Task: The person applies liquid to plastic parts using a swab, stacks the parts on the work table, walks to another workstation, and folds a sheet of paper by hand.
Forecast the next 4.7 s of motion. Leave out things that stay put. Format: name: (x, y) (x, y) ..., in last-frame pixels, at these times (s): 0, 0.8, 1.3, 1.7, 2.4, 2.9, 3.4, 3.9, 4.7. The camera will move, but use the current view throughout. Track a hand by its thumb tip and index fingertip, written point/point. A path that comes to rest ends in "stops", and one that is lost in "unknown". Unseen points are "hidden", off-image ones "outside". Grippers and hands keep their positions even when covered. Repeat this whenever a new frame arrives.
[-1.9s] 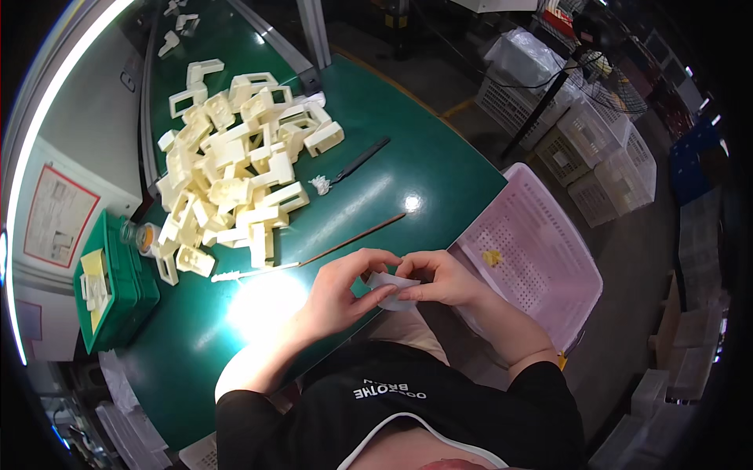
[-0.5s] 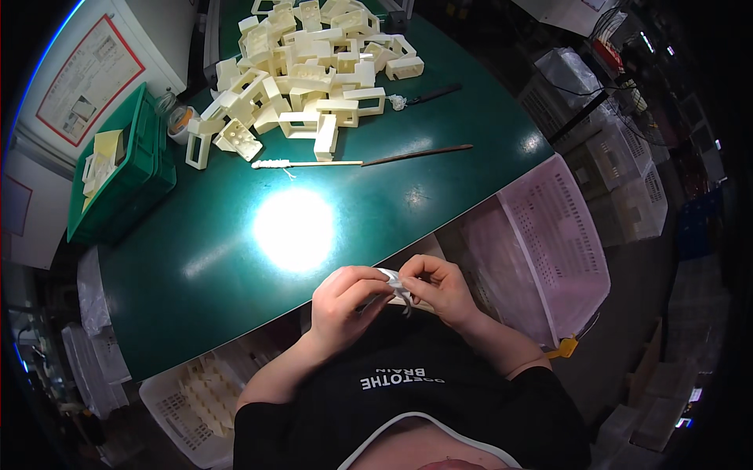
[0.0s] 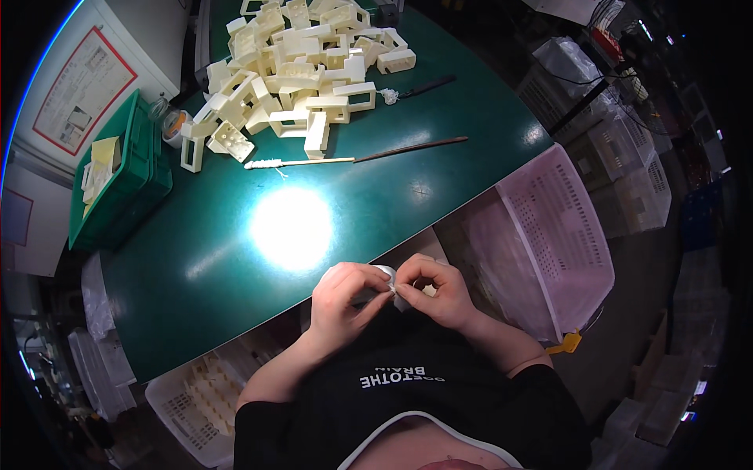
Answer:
white sheet of tissue paper: (392, 284) (391, 283) (383, 284) (377, 292) (378, 287) (377, 293) (385, 282) (384, 286) (298, 241)
left hand: (388, 296)/(380, 288) (384, 291)/(380, 283) (374, 285)/(369, 281) (371, 282)/(371, 277) (377, 286)/(374, 281) (375, 283)/(377, 282) (377, 286)/(377, 284) (382, 293)/(376, 283) (265, 220)/(258, 215)
right hand: (401, 290)/(403, 289) (399, 290)/(401, 287) (387, 294)/(390, 279) (390, 282)/(390, 278) (387, 284)/(389, 274) (391, 288)/(394, 281) (392, 287)/(396, 278) (391, 286)/(391, 271) (338, 247)/(328, 223)

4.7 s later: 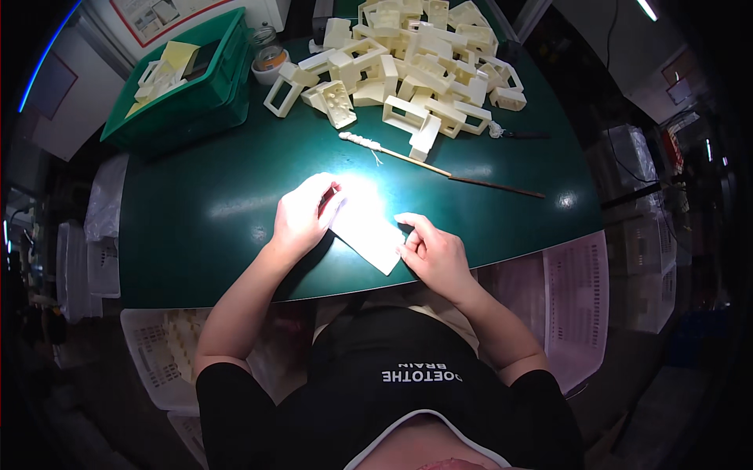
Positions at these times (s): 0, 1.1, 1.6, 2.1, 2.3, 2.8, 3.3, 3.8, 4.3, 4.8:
white sheet of tissue paper: (367, 230) (354, 221) (351, 221) (342, 207) (339, 203) (340, 205) (351, 220) stops
left hand: (341, 196)/(336, 188) (328, 186)/(322, 183) (327, 184)/(321, 181) (310, 176)/(306, 165) (310, 177)/(302, 166) (332, 214)/(331, 188) (349, 243)/(349, 210) (326, 183)/(318, 176) stops
right hand: (403, 250)/(404, 224) (402, 242)/(400, 237) (399, 235)/(396, 230) (396, 240)/(385, 231) (384, 251)/(365, 235) (396, 247)/(382, 228) (408, 247)/(401, 236) stops

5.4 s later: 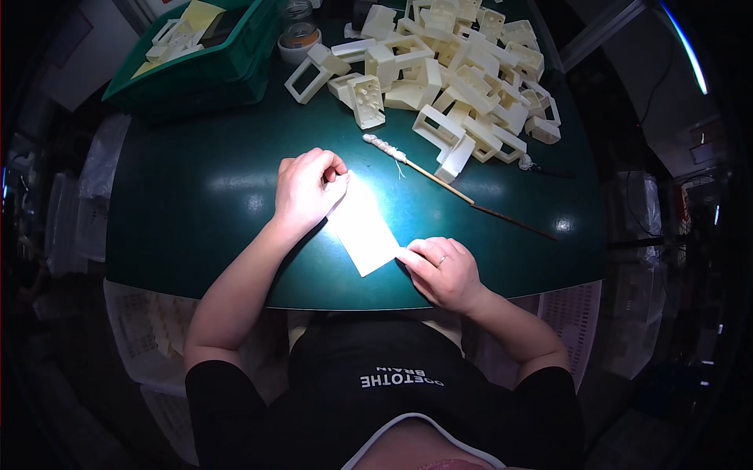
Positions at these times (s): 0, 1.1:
white sheet of tissue paper: (362, 227) (364, 246)
thin dark brown stick: (515, 222) (427, 278)
left hand: (343, 180)/(337, 176) (351, 298)/(348, 251)
right hand: (413, 268)/(406, 258) (434, 276)/(436, 271)

